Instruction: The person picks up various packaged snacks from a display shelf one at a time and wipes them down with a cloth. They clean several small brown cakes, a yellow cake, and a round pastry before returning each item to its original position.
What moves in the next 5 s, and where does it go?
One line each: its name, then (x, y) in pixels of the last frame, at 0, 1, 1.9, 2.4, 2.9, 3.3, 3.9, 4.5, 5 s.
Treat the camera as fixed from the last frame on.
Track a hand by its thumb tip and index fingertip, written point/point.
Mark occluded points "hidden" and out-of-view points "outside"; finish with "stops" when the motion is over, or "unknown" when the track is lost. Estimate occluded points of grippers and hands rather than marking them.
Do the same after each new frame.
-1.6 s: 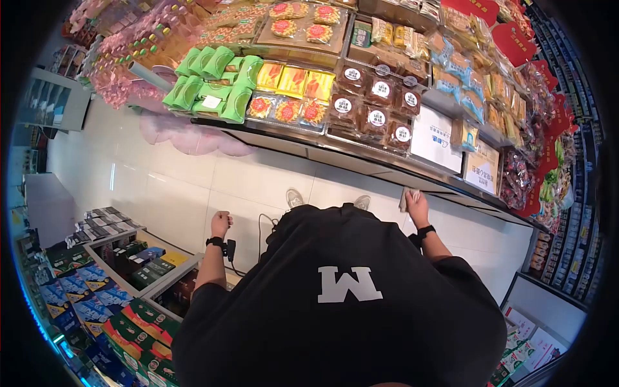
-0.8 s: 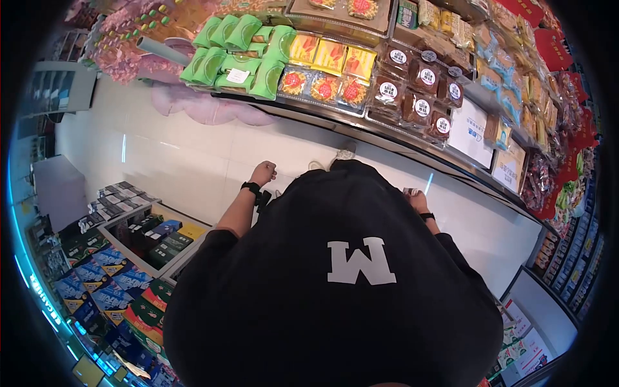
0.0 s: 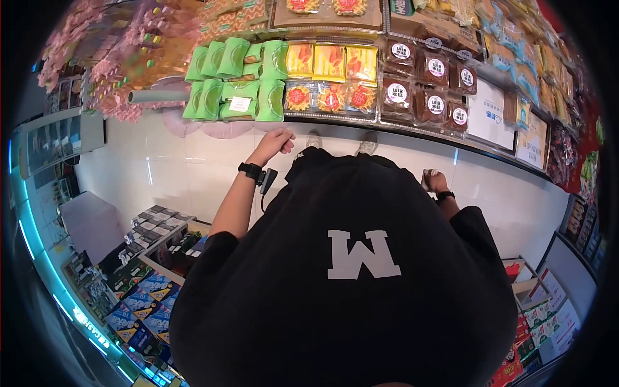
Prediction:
folded beige ribbed cloth: (427, 179) (359, 118) (360, 109) (364, 99) (423, 126) (430, 125) (385, 98) (342, 76) (376, 63)
wrapped round pastry with red and yellow label: (362, 99) (362, 99) (355, 89) (350, 61) (366, 98) (380, 105) (367, 86) (357, 76) (346, 67)
left hand: (290, 132)/(292, 140) (355, 80)/(356, 70) (345, 76)/(341, 73) (333, 54)/(330, 51) (368, 78)/(371, 75) (384, 84)/(386, 77) (364, 63)/(366, 59) (357, 89)/(367, 70) (348, 76)/(354, 59)
right hand: (424, 174)/(428, 177) (356, 110)/(364, 108) (362, 103)/(377, 95) (365, 93)/(368, 90) (436, 122)/(434, 115) (439, 118)/(437, 112) (392, 90)/(390, 84) (348, 81)/(348, 59) (374, 75)/(376, 50)

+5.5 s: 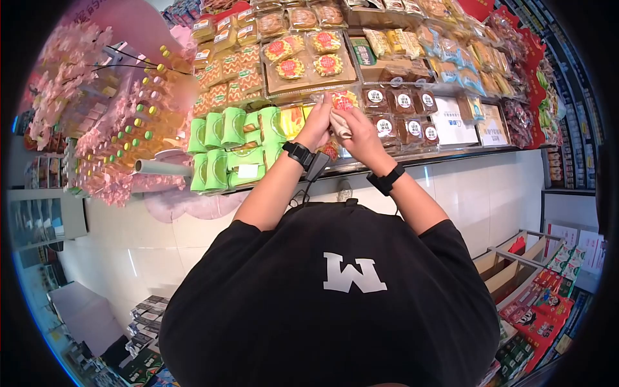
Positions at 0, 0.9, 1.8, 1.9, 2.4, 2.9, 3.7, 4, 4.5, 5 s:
folded beige ribbed cloth: (339, 123) (363, 110) (353, 101) (338, 110) (354, 99) (333, 117) (340, 112) (354, 89) (347, 99) (353, 75)
wrapped round pastry with red and yellow label: (343, 102) (343, 110) (331, 99) (332, 100) (335, 106) (333, 95) (326, 90) (317, 86) (324, 79) (329, 73)
left hand: (327, 94)/(338, 98) (339, 114)/(343, 98) (337, 105)/(335, 93) (343, 114)/(341, 98) (343, 116)/(339, 98) (318, 90)/(332, 94) (307, 86)/(324, 84) (305, 81)/(313, 80) (307, 77)/(330, 80) (324, 63)/(321, 67)
right hand: (345, 130)/(340, 109) (371, 99)/(360, 96) (351, 97)/(357, 87) (339, 112)/(335, 97) (360, 105)/(355, 86) (342, 123)/(329, 107) (347, 113)/(337, 98) (349, 91)/(349, 76) (343, 95)/(336, 87) (352, 65)/(347, 65)

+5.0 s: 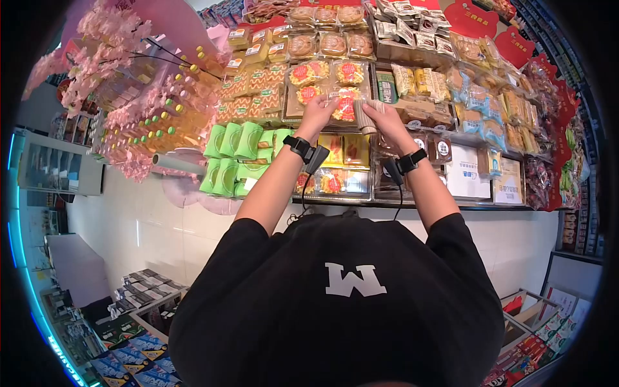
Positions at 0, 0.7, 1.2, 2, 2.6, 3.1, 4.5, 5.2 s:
folded beige ribbed cloth: (365, 115) (359, 82) (315, 70) (334, 68) (376, 96) (370, 77) (365, 94) (382, 95)
wrapped round pastry with red and yellow label: (343, 108) (345, 97) (345, 97) (345, 97) (345, 97) (345, 97) (348, 94) (349, 93)
left hand: (338, 99)/(336, 101) (303, 82)/(298, 79) (300, 73)/(295, 61) (287, 76)/(280, 67) (312, 106)/(313, 104) (348, 70)/(343, 70) (344, 98)/(333, 84) (324, 94)/(319, 86)
right hand: (365, 105)/(361, 104) (360, 72)/(361, 74) (311, 61)/(312, 66) (333, 57)/(331, 59) (379, 85)/(373, 84) (370, 67)/(368, 71) (365, 85)/(363, 88) (386, 85)/(380, 85)

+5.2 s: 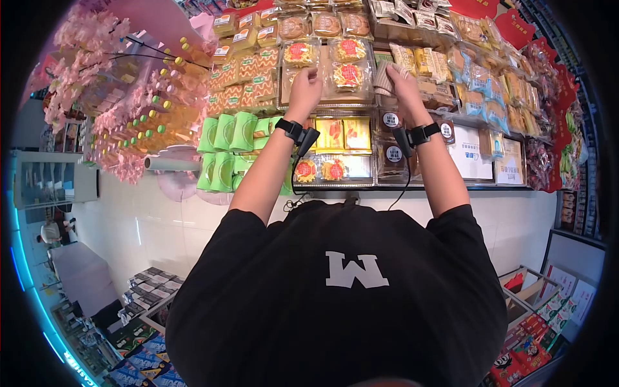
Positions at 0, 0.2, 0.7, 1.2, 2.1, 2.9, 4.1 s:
folded beige ribbed cloth: (384, 78) (372, 95) (343, 133) (345, 171) (338, 132) (298, 151) (312, 152)
wrapped round pastry with red and yellow label: (334, 170) (334, 170) (334, 170) (329, 170) (299, 140) hidden (303, 139)
left hand: (322, 79)/(315, 70) (307, 98)/(307, 96) (316, 159)/(313, 157) (321, 163)/(317, 157) (279, 132)/(297, 128) (317, 150)/(315, 132) (285, 130)/(304, 126)
right hand: (388, 67)/(381, 67) (376, 82)/(368, 81) (341, 123)/(337, 121) (341, 162)/(340, 164) (345, 117)/(329, 116) (302, 151)/(293, 137) (317, 156)/(308, 140)

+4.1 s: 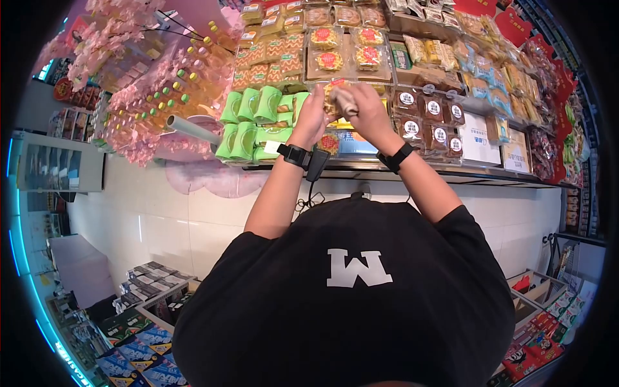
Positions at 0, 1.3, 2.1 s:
folded beige ribbed cloth: (345, 102) (368, 97) (351, 98)
wrapped round pastry with red and yellow label: (334, 97) (342, 84) (332, 80)
left hand: (318, 86)/(334, 87) (325, 80)/(332, 75) (335, 89)/(340, 81)
right hand: (349, 107)/(343, 89) (375, 84)/(372, 80) (357, 88)/(350, 84)

